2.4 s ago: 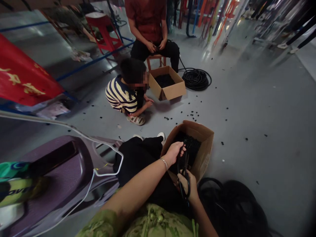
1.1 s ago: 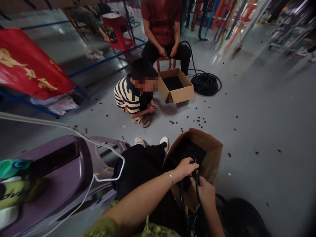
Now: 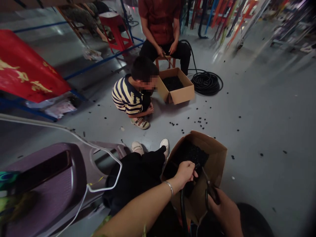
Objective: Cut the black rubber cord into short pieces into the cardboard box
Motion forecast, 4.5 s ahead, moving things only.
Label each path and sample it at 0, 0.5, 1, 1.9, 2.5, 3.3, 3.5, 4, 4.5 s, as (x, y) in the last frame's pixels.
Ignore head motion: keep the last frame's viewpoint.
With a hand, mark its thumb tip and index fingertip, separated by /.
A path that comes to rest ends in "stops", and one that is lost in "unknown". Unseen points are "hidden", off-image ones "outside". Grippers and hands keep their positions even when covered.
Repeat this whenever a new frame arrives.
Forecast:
black-handled scissors: (209, 185) (213, 190) (216, 186) (198, 196) (199, 191) (198, 193) (199, 195) (197, 192) (196, 193)
right hand: (209, 194)/(211, 189) (214, 197)/(216, 192) (214, 194)/(216, 186) (197, 194)/(190, 193) (196, 190)/(192, 186) (194, 192)/(191, 189) (194, 191)/(191, 190) (192, 189)/(189, 190) (192, 190)/(190, 196)

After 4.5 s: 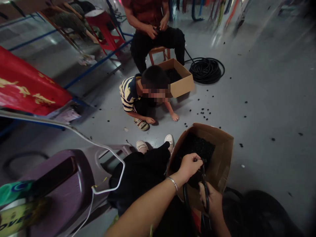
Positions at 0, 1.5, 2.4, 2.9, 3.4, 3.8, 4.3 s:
black-handled scissors: (205, 186) (203, 187) (204, 187) (207, 190) (209, 193) (208, 192) (205, 192)
black rubber cord: (186, 192) (185, 192) (186, 192) (185, 199) stops
left hand: (202, 162)/(203, 164) (200, 166)/(200, 167) (198, 162)/(198, 166) (199, 162)/(199, 166) (200, 166)/(201, 165) (200, 168)/(202, 167) (202, 167)/(200, 173)
right hand: (199, 184)/(198, 190) (199, 183)/(197, 191) (201, 187)/(199, 192) (202, 189)/(201, 195) (204, 189)/(204, 198) (203, 190)/(204, 202) (201, 189)/(202, 201)

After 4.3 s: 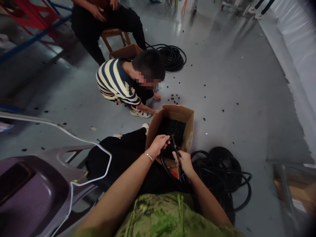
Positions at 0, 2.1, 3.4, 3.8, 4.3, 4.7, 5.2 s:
black-handled scissors: (176, 152) (166, 135) (178, 153) (176, 148) (176, 149) (175, 152) (173, 155)
left hand: (171, 135)/(170, 140) (169, 134)/(167, 137) (167, 128)/(165, 132) (168, 130)/(167, 133) (169, 133)/(168, 135) (169, 136)/(168, 139) (168, 139)/(168, 142)
right hand: (173, 151)/(175, 159) (160, 137)/(163, 144) (173, 152)/(174, 158) (171, 149)/(174, 155) (172, 149)/(175, 154) (171, 152)/(173, 159) (169, 154)/(171, 163)

